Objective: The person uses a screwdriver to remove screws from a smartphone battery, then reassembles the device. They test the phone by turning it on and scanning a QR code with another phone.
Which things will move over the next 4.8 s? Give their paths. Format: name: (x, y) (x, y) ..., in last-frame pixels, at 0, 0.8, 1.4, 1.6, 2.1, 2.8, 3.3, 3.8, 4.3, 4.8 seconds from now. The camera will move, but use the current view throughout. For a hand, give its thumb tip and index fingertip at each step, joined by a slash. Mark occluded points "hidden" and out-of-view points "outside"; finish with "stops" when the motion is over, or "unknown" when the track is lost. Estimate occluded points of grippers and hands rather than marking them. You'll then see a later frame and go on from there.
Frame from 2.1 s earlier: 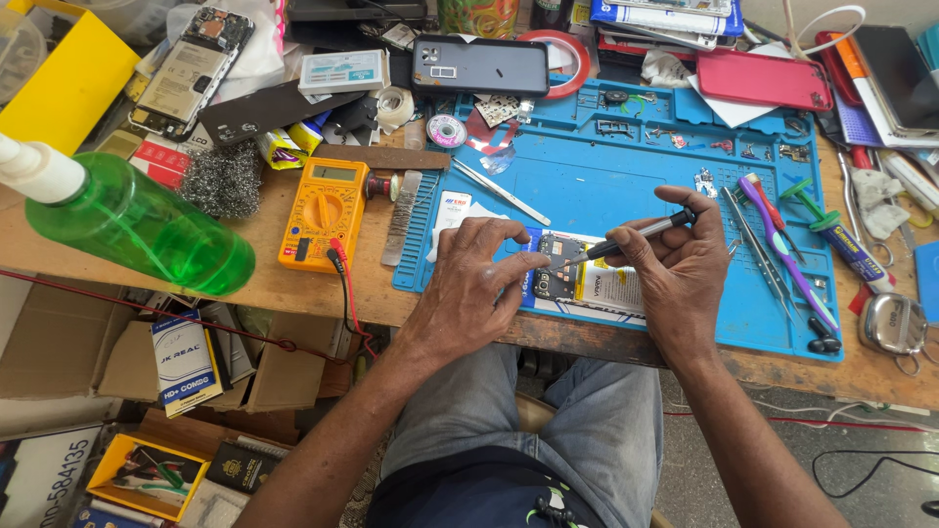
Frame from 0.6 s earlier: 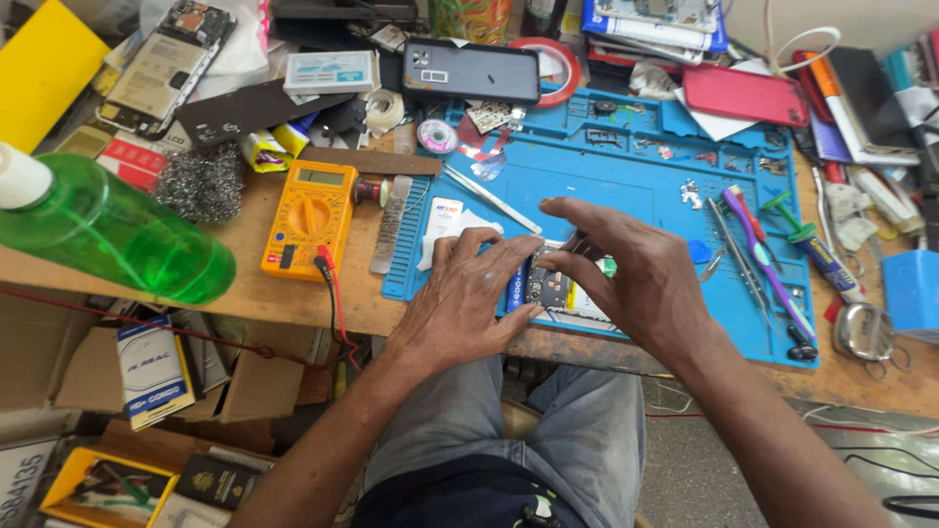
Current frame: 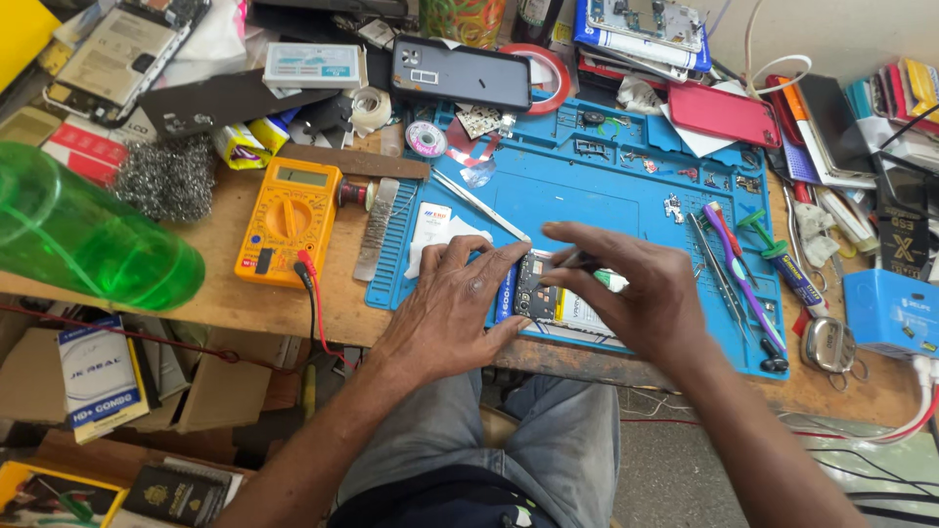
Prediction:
black and silver precision screwdriver: (571, 260) (560, 265) (716, 275) (709, 277) (833, 261) (790, 164) (759, 155) (781, 153) (754, 158) (758, 159)
black smartphone with exposed battery: (578, 299) (573, 300) (594, 295) (597, 294) (596, 293) (560, 318) (531, 345) (520, 353) (521, 343) (524, 340)
left hand: (525, 328)/(523, 238) (523, 325)/(524, 242) (535, 333)/(541, 266) (543, 329)/(547, 265) (545, 322)/(557, 255) (499, 312)/(516, 284) (471, 331)/(482, 313) (465, 335)/(472, 318) (465, 329)/(474, 311) (469, 325)/(478, 307)
right hand: (546, 276)/(550, 212) (549, 283)/(550, 214) (707, 266)/(788, 240) (703, 270)/(780, 249) (842, 251)/outside (775, 176)/(796, 133) (748, 157)/(757, 155) (764, 158)/(765, 153) (742, 160)/(746, 155) (748, 161)/(751, 155)

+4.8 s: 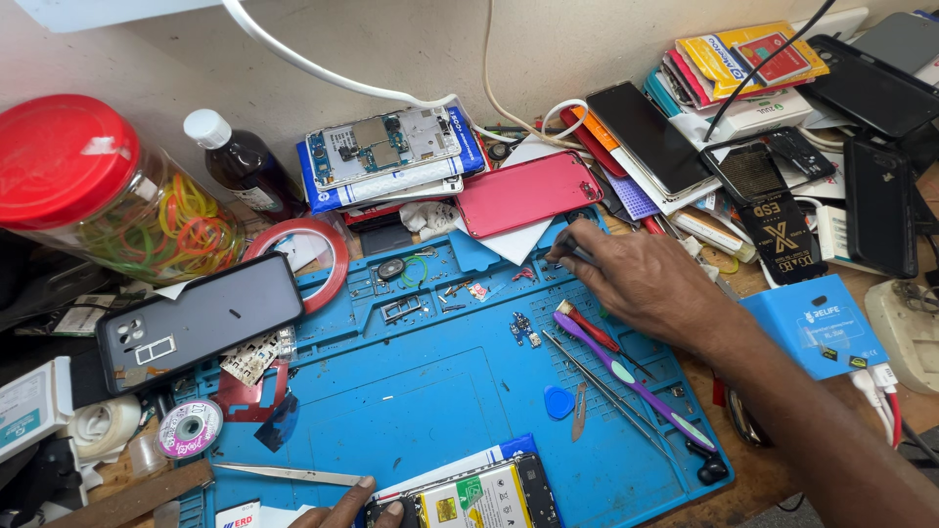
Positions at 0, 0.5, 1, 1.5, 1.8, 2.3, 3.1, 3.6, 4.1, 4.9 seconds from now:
black and silver precision screwdriver: (575, 252) (605, 238) (644, 222) (653, 208) (624, 215) (616, 219) (523, 393) (450, 434) (453, 434) (447, 447)
black smartphone with exposed battery: (464, 503) (462, 503) (462, 502) (461, 498) (462, 498) (464, 499) outside outside outside outside
left hand: (394, 525)/(395, 497) (394, 521)/(390, 492) (393, 522)/(391, 492) (400, 518)/(396, 488) (401, 516)/(397, 486) (401, 522)/(397, 489) outside outside outside outside
right hand: (564, 264)/(567, 246) (584, 250)/(594, 236) (675, 170)/(640, 221) (630, 213)/(640, 199) (597, 229)/(607, 218) (591, 234)/(601, 220) (494, 397)/(547, 306) (421, 446)/(462, 359) (424, 447)/(467, 358) (421, 454)/(464, 370)

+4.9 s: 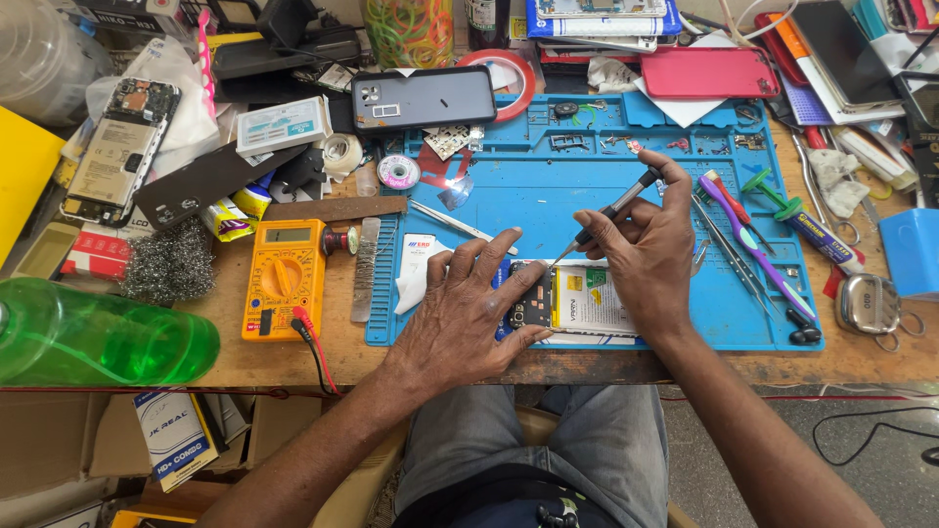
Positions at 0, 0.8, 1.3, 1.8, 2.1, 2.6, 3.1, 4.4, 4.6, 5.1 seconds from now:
black and silver precision screwdriver: (605, 219) (576, 245) (578, 251) (564, 238) (565, 236) (561, 232) (559, 239) (742, 281) stops
black smartphone with exposed battery: (581, 299) (580, 298) (579, 298) (579, 299) (579, 300) (576, 302) (576, 302) (590, 300) (594, 274) (605, 162)
left hand: (541, 341)/(537, 268) (542, 339)/(537, 269) (541, 340)/(539, 270) (542, 340)/(536, 271) (540, 343)/(533, 270) (538, 345)/(528, 278) (539, 342)/(531, 277) (534, 327)/(540, 247) (534, 295)/(549, 202) (599, 142)/(609, 109)
right hand: (585, 216)/(640, 160) (579, 255)/(573, 206) (586, 258)/(584, 212) (556, 246)/(546, 195) (553, 249)/(554, 193) (543, 253)/(546, 190) (544, 255)/(549, 190) (642, 353)/(663, 252) (626, 333)/(656, 245) (656, 207)/(610, 205)

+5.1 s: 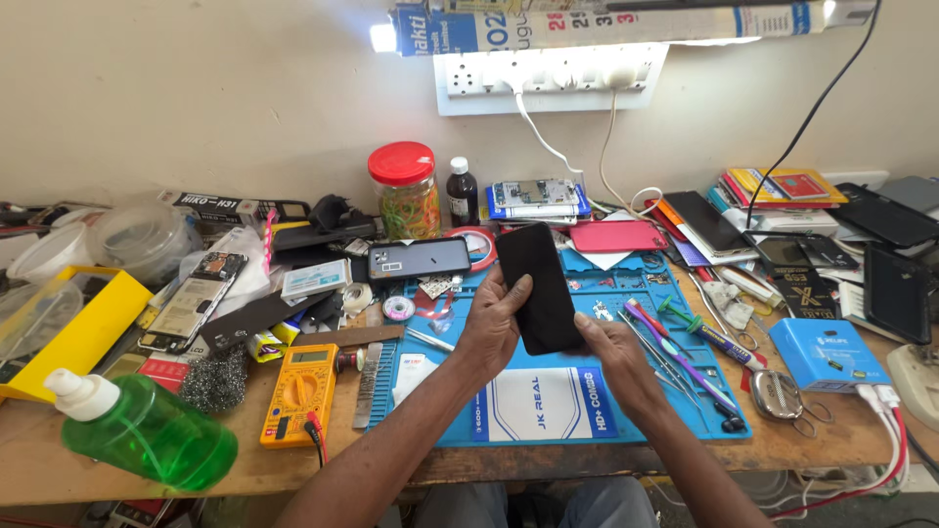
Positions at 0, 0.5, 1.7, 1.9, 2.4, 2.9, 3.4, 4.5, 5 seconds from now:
black smartphone with exposed battery: (538, 289) (517, 310) (516, 302) (523, 298) (517, 292) (519, 305) (521, 314) (524, 305) (523, 305)
left hand: (529, 275)/(536, 257) (512, 287)/(521, 280) (488, 274)/(512, 271) (481, 272)/(518, 271) (474, 273)/(542, 280) (525, 301)/(529, 286) (524, 310)/(530, 291) (483, 277)/(543, 280) (480, 277)/(542, 281)
right hand: (577, 317)/(550, 320) (546, 306)/(541, 303) (547, 331)/(541, 313) (552, 335)/(544, 319) (562, 338)/(568, 308) (561, 303)/(552, 298) (552, 305)/(546, 305) (546, 379)/(541, 342) (549, 322)/(560, 284)

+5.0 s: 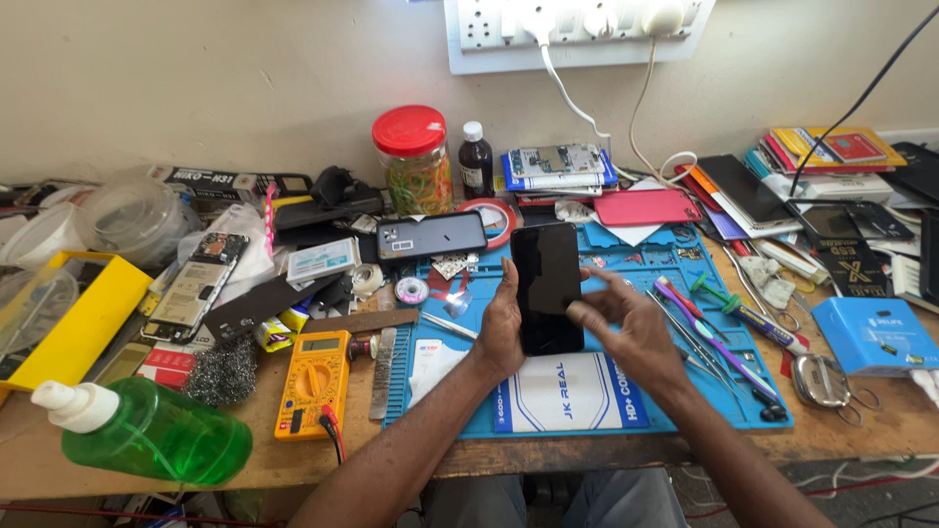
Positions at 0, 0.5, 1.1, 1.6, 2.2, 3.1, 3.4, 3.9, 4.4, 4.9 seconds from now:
black smartphone with exposed battery: (549, 289) (546, 293) (534, 289) (524, 280) (529, 283) (539, 289) (533, 286) (539, 290) stops
left hand: (501, 260)/(570, 263) (500, 247)/(526, 247) (481, 250)/(563, 256) (471, 249)/(548, 252) (477, 250)/(548, 254) (487, 254)/(566, 267) (482, 252)/(562, 264) (490, 255)/(565, 269) stops
right hand: (577, 308)/(588, 265) (567, 323)/(564, 302) (574, 312)/(578, 285) (549, 360)/(544, 327) (547, 368)/(539, 328) (554, 352)/(554, 308) (551, 355)/(552, 315) (548, 355)/(550, 301) (620, 307)/(637, 257) (636, 293)/(648, 255)

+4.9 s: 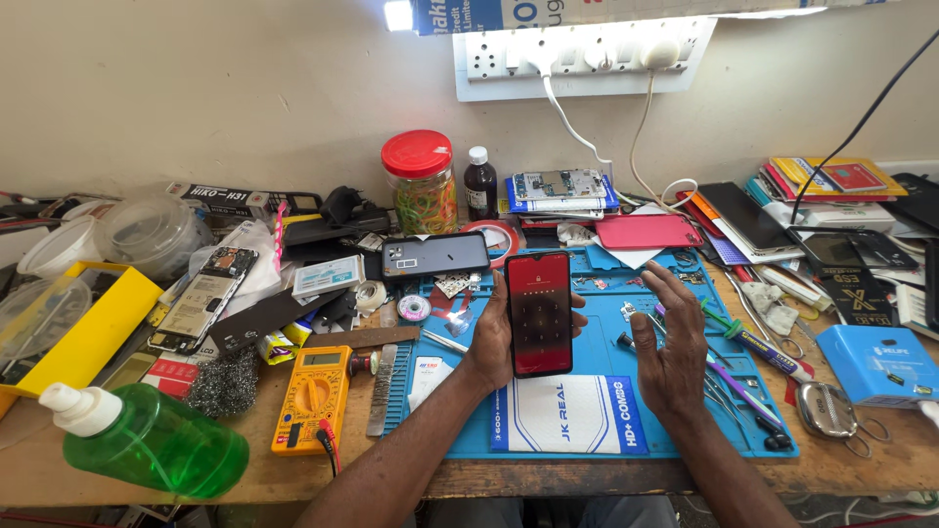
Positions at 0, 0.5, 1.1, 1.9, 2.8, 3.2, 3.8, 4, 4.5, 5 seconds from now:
black smartphone with exposed battery: (540, 314) (542, 313) (540, 307) (539, 310) (509, 279) (514, 270) (516, 272) (513, 269) (515, 277) (512, 269)
silver-edged smartphone: (747, 217) (747, 217) (728, 205) (782, 204) (607, 413) (593, 414) (593, 413) (593, 412) (583, 393) (577, 385)
left hand: (491, 271)/(568, 288) (495, 271)/(571, 293) (492, 268)/(565, 277) (491, 270)/(564, 279) (461, 245)/(523, 239) (465, 240)/(535, 234) stops
right hand: (634, 314)/(646, 277) (767, 212)/(788, 188) (698, 240)/(742, 211) (735, 242)/(804, 197) (593, 458)/(658, 379) (633, 455)/(652, 398) (608, 475)/(633, 386) (611, 478)/(633, 388) (623, 476)/(633, 406) (582, 518)/(585, 440)

